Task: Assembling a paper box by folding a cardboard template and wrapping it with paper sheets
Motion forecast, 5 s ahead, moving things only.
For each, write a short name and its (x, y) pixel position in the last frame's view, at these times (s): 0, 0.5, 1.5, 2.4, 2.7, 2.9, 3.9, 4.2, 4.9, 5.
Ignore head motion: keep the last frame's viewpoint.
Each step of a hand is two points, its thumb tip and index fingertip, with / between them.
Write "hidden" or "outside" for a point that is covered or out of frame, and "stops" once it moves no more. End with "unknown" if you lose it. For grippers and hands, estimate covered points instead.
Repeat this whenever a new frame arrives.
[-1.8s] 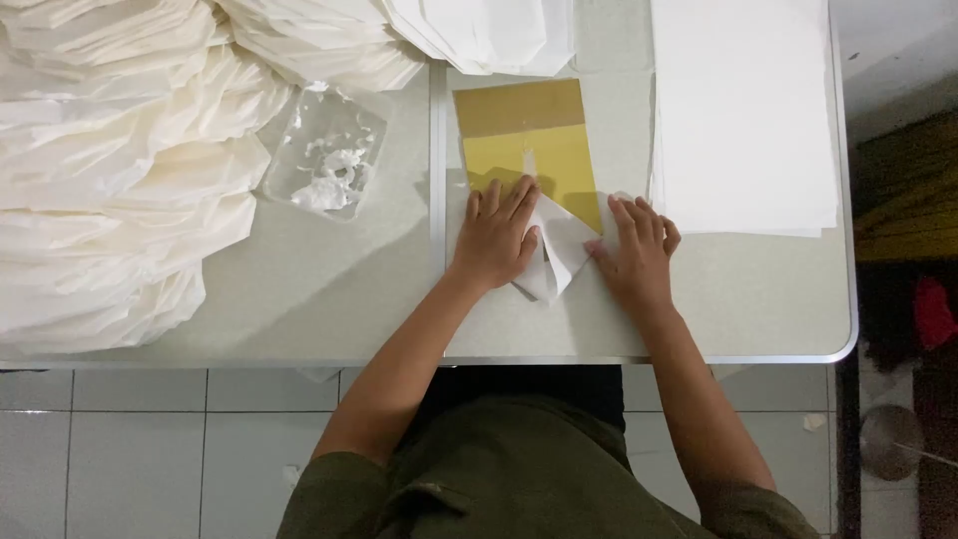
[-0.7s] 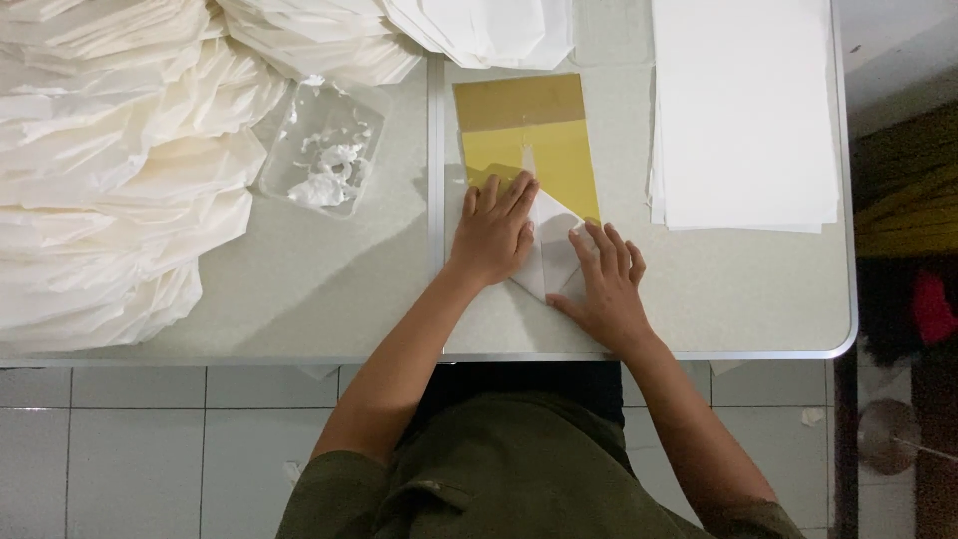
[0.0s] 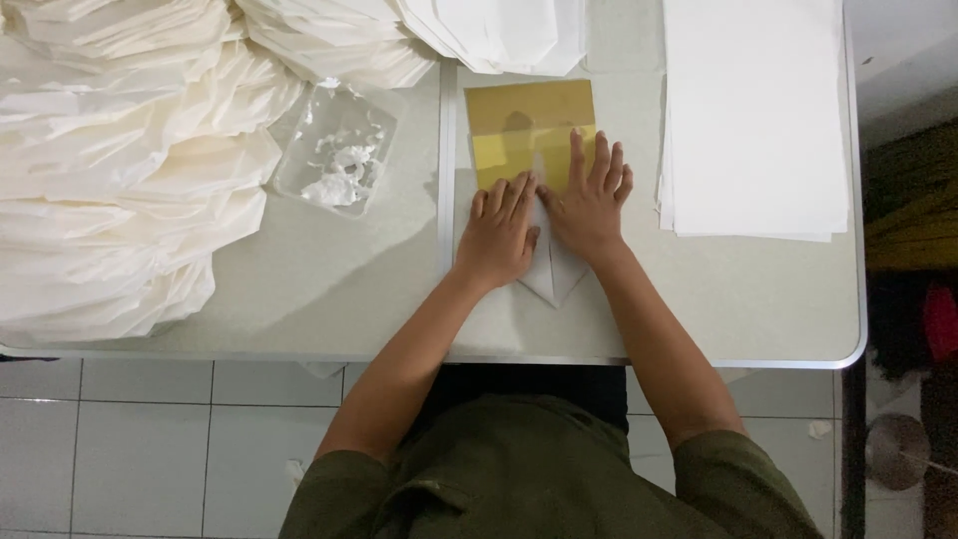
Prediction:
yellow cardboard template: (534, 153) (534, 153) (534, 153) (549, 148) (550, 150) (550, 147) (504, 142) stops
white folded paper bag: (551, 255) (541, 249) (537, 244) (547, 242) (543, 247) (538, 244) (528, 251) (522, 249) (499, 242) (504, 260)
left hand: (535, 229)/(536, 179) (543, 282)/(513, 214) (526, 285)/(498, 210) (524, 215)/(517, 210) (518, 223)/(513, 222) (519, 214)/(509, 217) (507, 216)/(505, 221) (503, 214)/(500, 216) (488, 201)/(482, 200) (490, 204)/(481, 207)
right hand: (536, 190)/(574, 135) (544, 181)/(576, 135) (545, 178)/(577, 136) (579, 197)/(596, 155) (574, 218)/(592, 170) (571, 215)/(586, 176) (555, 223)/(571, 176) (548, 220)/(562, 175) (489, 186)/(480, 144) (445, 188)/(429, 155)

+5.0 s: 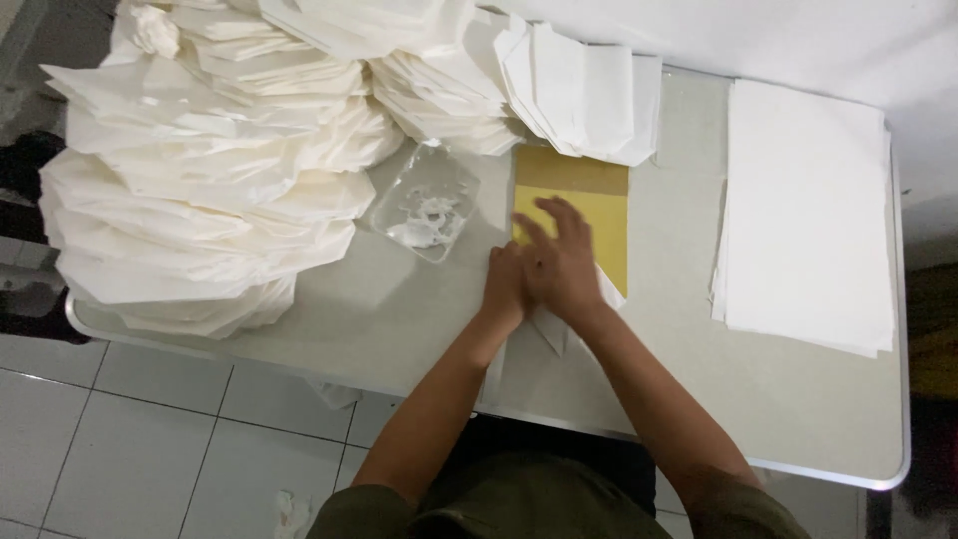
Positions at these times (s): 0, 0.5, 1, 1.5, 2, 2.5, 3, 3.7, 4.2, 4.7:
white folded paper bag: (557, 322) (585, 292) (585, 285) (565, 290) (564, 295) stops
right hand: (522, 247)/(516, 216) (413, 265)/(418, 237) (418, 255)/(413, 219) (588, 270)/(585, 239) (583, 265)/(576, 246) (585, 268)/(582, 242) (592, 270)/(612, 228) (591, 284)/(590, 254) (585, 283)/(586, 247) (575, 285)/(593, 233)

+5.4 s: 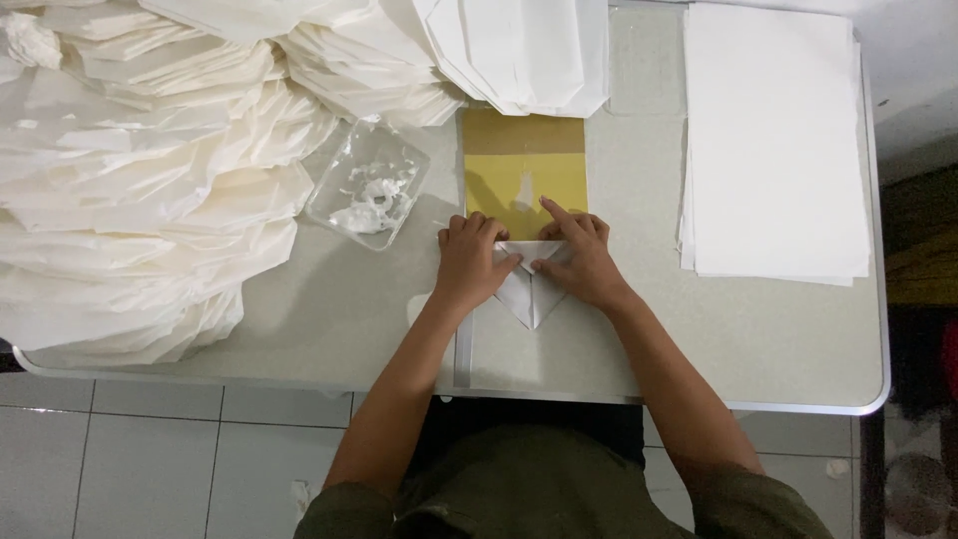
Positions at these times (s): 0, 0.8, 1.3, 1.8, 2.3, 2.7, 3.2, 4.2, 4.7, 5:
left hand: (514, 256)/(504, 241) (515, 256)/(501, 245) (513, 249)/(507, 246) (514, 245)/(506, 244) (515, 244)/(507, 243) (516, 244)/(507, 244) (512, 240)/(506, 243) (507, 240)/(509, 225) (514, 280)/(519, 274) (515, 284)/(522, 277)
right hand: (533, 262)/(542, 202) (537, 269)/(545, 206) (539, 266)/(544, 218) (543, 288)/(533, 268) (551, 288)/(533, 266) (552, 287)/(532, 271) (554, 285)/(534, 263) (555, 270)/(553, 241) (555, 272)/(575, 258) (553, 279)/(580, 276)

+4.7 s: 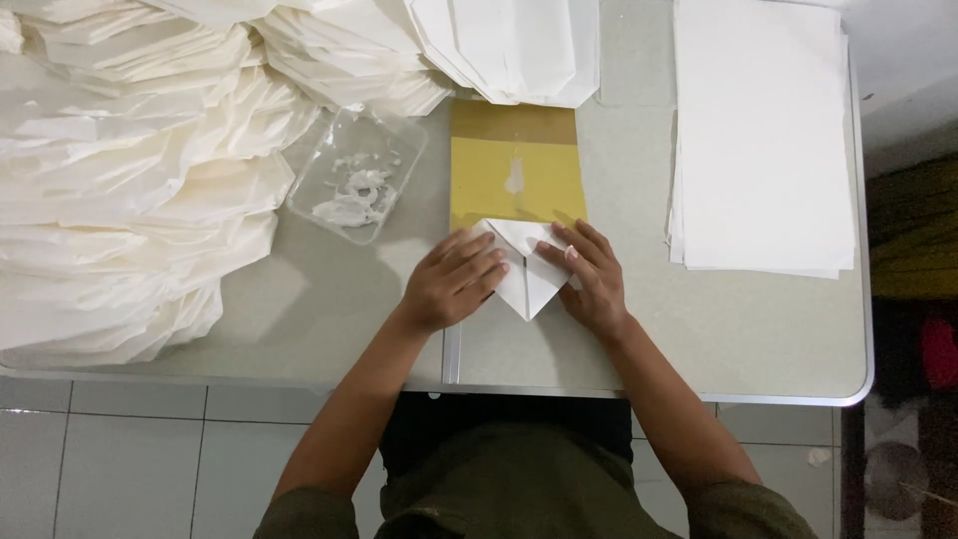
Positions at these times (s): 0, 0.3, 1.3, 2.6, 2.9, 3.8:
left hand: (503, 275)/(509, 270) (505, 280)/(511, 272) (505, 273)/(501, 272) (499, 251)/(495, 239) (502, 254)/(494, 230) (500, 261)/(494, 235)
right hand: (545, 267)/(565, 253) (543, 275)/(571, 272) (545, 273)/(548, 258) (530, 256)/(532, 201) (517, 259)/(520, 183) (529, 260)/(536, 192)

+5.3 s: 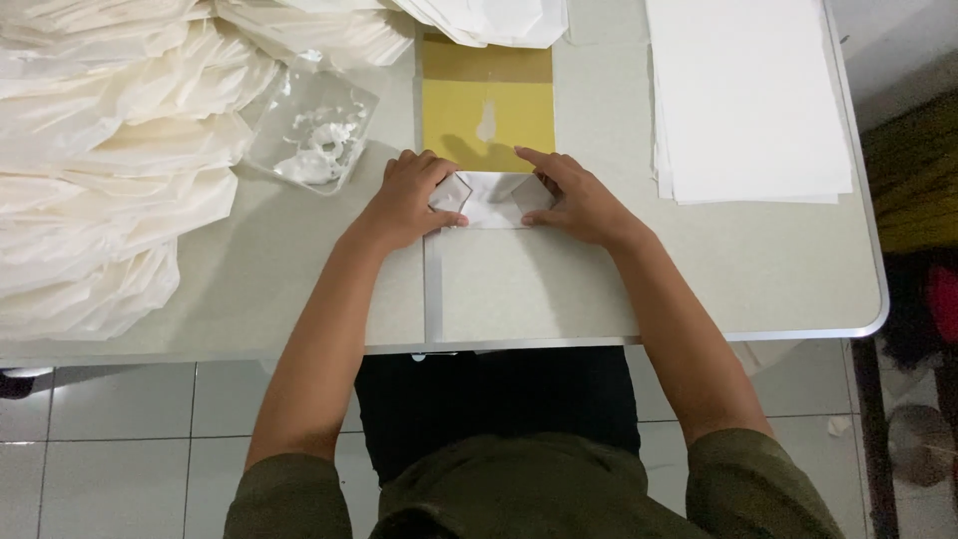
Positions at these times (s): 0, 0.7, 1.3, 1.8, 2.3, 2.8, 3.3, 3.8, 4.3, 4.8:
yellow cardboard template: (488, 114) (488, 114) (488, 114) (488, 114) (488, 129) (529, 97) (557, 68) (555, 94) (567, 103) (560, 128)
white folded paper bag: (493, 201) (495, 217) (490, 220) (485, 221) (489, 223) (471, 217) (451, 155) (443, 145) (443, 137) (448, 150)
left hand: (464, 220)/(459, 177) (470, 242)/(460, 222) (475, 230)/(457, 192) (472, 229)/(457, 179) (471, 210)/(416, 115) (429, 165)/(382, 93) (440, 152)/(437, 164) (433, 147)/(413, 176) (436, 148)/(432, 150) (441, 154)/(434, 173)
right hand: (528, 222)/(520, 153) (526, 223)/(511, 171) (498, 154)/(507, 104) (472, 176)/(474, 133) (522, 146)/(576, 86) (577, 125)/(659, 89) (596, 97)/(719, 100) (647, 81)/(732, 21) (656, 79)/(738, 44) (660, 61)/(719, 37)

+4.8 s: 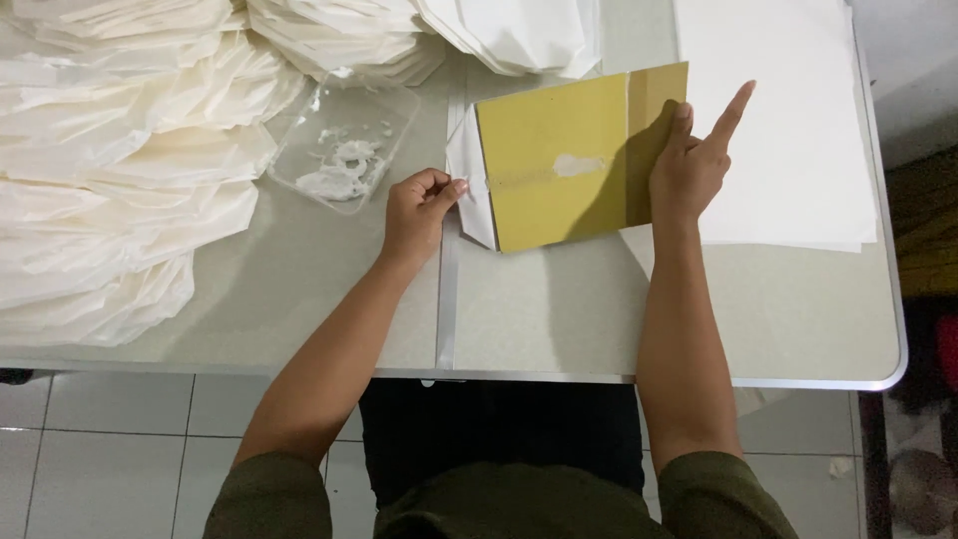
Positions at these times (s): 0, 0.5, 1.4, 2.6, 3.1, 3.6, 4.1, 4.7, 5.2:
yellow cardboard template: (584, 160) (648, 155) (632, 156) (547, 239) stops
white folded paper bag: (472, 178) (496, 169) (429, 128) (553, 280) (557, 276) (556, 274) (552, 269) (555, 271) (550, 257)
left hand: (464, 183)/(456, 200) (449, 181)/(441, 197) (345, 147)/(361, 150) (483, 218)/(465, 172) (486, 217)/(467, 171) (489, 217)/(472, 172) (484, 218)/(475, 180) (485, 219)/(477, 187) (472, 209)/(466, 180)
right hand: (691, 104)/(753, 85) (756, 107)/(804, 101) (732, 113)/(781, 103) (532, 165)/(527, 133) (497, 175)/(493, 145) (496, 164)/(499, 129) (553, 130)/(561, 99) (532, 135)/(540, 102) (529, 196)/(527, 114)

